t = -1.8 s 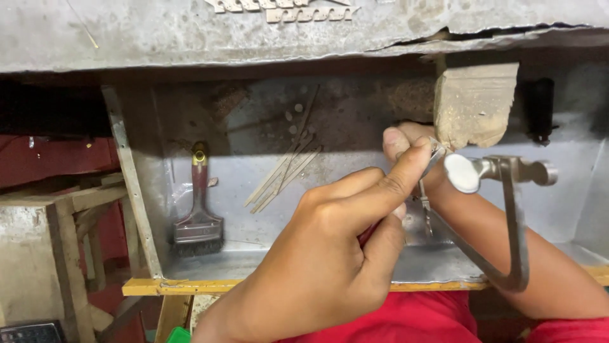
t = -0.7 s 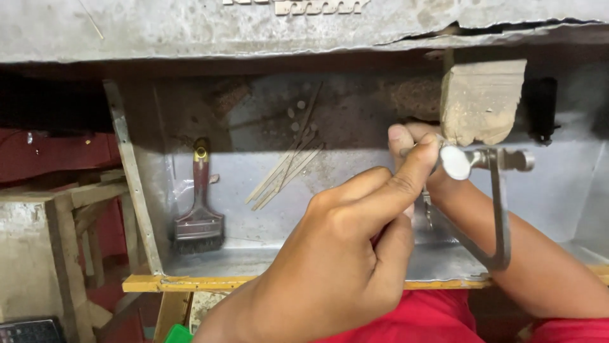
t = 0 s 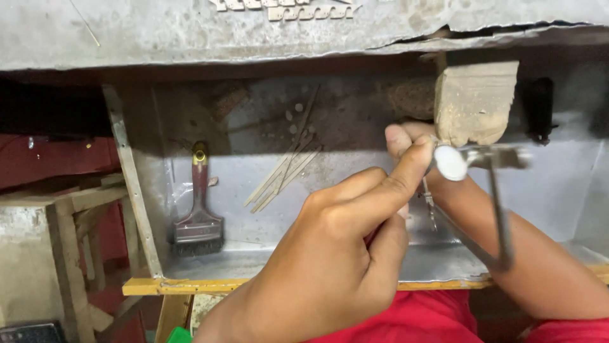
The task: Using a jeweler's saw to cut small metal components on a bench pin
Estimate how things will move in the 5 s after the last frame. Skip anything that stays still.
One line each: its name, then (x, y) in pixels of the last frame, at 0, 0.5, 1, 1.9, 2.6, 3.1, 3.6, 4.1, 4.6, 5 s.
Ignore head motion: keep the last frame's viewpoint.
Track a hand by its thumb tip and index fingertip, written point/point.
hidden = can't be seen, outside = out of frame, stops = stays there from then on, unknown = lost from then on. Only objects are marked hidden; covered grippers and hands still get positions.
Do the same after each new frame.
jeweler's saw: (501, 214) (508, 229) (533, 309) (490, 209) (504, 222) (487, 209) (527, 307) (516, 222) (493, 202) (490, 202)
small metal workpiece: (435, 142) (438, 147) (444, 146) (432, 139) (434, 146) (440, 146) (446, 146) (438, 145) stops
right hand: (385, 139)/(385, 154) (387, 134)/(428, 161) (396, 126)/(435, 152) (383, 140)/(422, 167) (386, 130)/(422, 154) (385, 133)/(422, 156) (392, 127)/(425, 156) (385, 128)/(415, 158) (385, 137)/(399, 162) (375, 140)/(389, 161)

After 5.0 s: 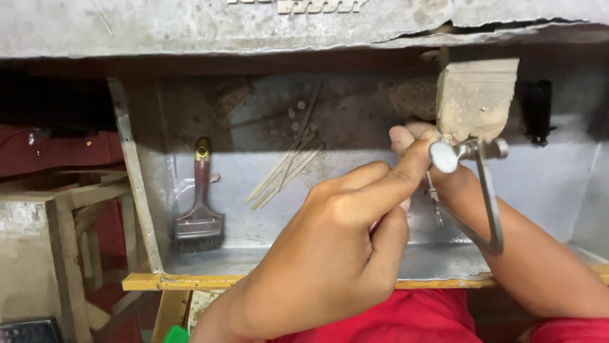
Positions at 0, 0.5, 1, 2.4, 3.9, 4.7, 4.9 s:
jeweler's saw: (490, 200) (546, 255) (566, 248) (518, 234) (491, 199) (491, 200) (556, 257)
right hand: (377, 139)/(391, 159) (391, 133)/(394, 153) (403, 125)/(418, 146) (396, 131)/(405, 145) (390, 130)/(406, 154) (389, 133)/(405, 152) (395, 128)/(400, 138)

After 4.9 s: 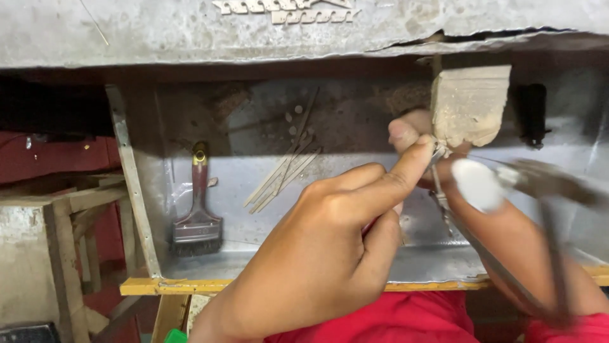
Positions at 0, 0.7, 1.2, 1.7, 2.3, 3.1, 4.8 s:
jeweler's saw: (554, 257) (487, 202) (503, 222) (580, 261) (490, 198) (502, 211) (474, 191)
red-handled pliers: (368, 227) (367, 227) (366, 229) (367, 229) (365, 227) (363, 229) (361, 210)
left hand: (387, 211)/(433, 146) (384, 210)/(434, 151) (383, 213)/(431, 150) (385, 212)/(430, 147) (384, 214)/(432, 155) (381, 213)/(432, 150) (373, 208)/(437, 155)
right hand: (393, 131)/(398, 140) (388, 137)/(399, 158) (389, 128)/(398, 149) (396, 122)/(401, 140) (391, 126)/(419, 150) (388, 127)/(405, 149) (386, 130)/(424, 143)

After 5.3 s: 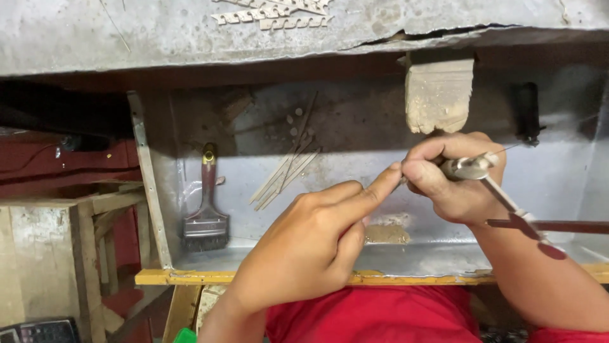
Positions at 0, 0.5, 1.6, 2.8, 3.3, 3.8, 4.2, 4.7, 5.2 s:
jeweler's saw: (528, 223) (544, 255) (555, 247) (574, 238) (580, 232) (559, 238) (518, 238) (546, 251) (477, 220)
red-handled pliers: (361, 185) (376, 181) (383, 259) (393, 143) (391, 141) (388, 139) (383, 142) (386, 138) (382, 137)
small metal workpiece: (403, 177) (414, 196) (433, 182) (418, 132) stops
left hand: (355, 223)/(402, 170) (420, 208)/(417, 209) (386, 249)/(430, 185) (388, 210)/(409, 134) (387, 208)/(412, 133) (384, 207)/(412, 131) (377, 212)/(410, 135) (379, 209)/(409, 134) (375, 206)/(411, 133)
right hand: (409, 161)/(409, 170) (421, 175)/(421, 190) (444, 160)/(438, 182) (407, 143)/(414, 158) (412, 145)/(409, 155) (394, 132)/(416, 141) (372, 134)/(399, 158) (367, 137)/(380, 158) (373, 136)/(393, 153)

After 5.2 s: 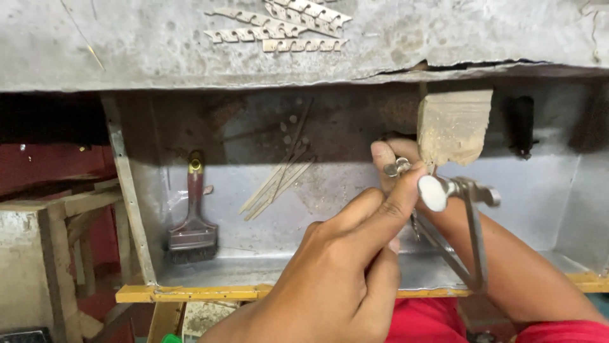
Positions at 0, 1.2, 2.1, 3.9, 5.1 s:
jeweler's saw: (476, 240) (549, 293) (520, 262) (480, 230) (511, 282)
right hand: (371, 148)/(390, 166) (381, 141)/(402, 153) (377, 145)/(408, 169) (375, 139)/(402, 165) (378, 152)/(390, 158)

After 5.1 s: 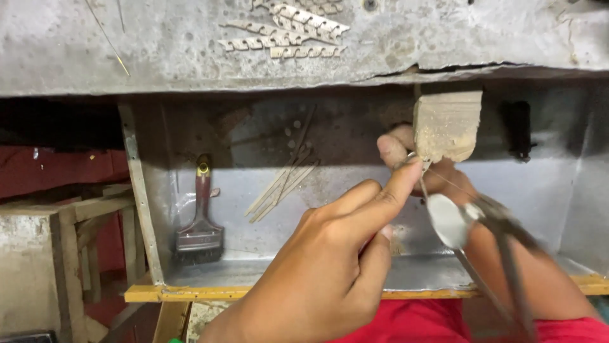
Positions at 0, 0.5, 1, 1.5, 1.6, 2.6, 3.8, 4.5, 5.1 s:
jeweler's saw: (512, 276) (521, 263) (533, 251) (482, 225) (501, 243) (481, 215) (528, 253) (503, 240) (512, 245)
red-handled pliers: hidden (396, 170) (391, 166) (383, 165) (385, 163) (378, 164) (397, 160) (399, 161) (371, 239)
left hand: (378, 235)/(422, 163) (387, 234)/(421, 161) (390, 230)/(417, 161) (388, 233)/(416, 160) (386, 234)/(416, 160) (383, 233)/(415, 159) (383, 232)/(418, 158) (386, 230)/(418, 162) (387, 229)/(422, 158)
right hand: (380, 152)/(392, 159) (386, 144)/(407, 172) (379, 139)/(405, 175) (424, 153)/(414, 154) (415, 139)/(416, 158) (412, 135)/(428, 140) (390, 135)/(389, 156) (385, 138)/(388, 152) (384, 139)/(385, 153)

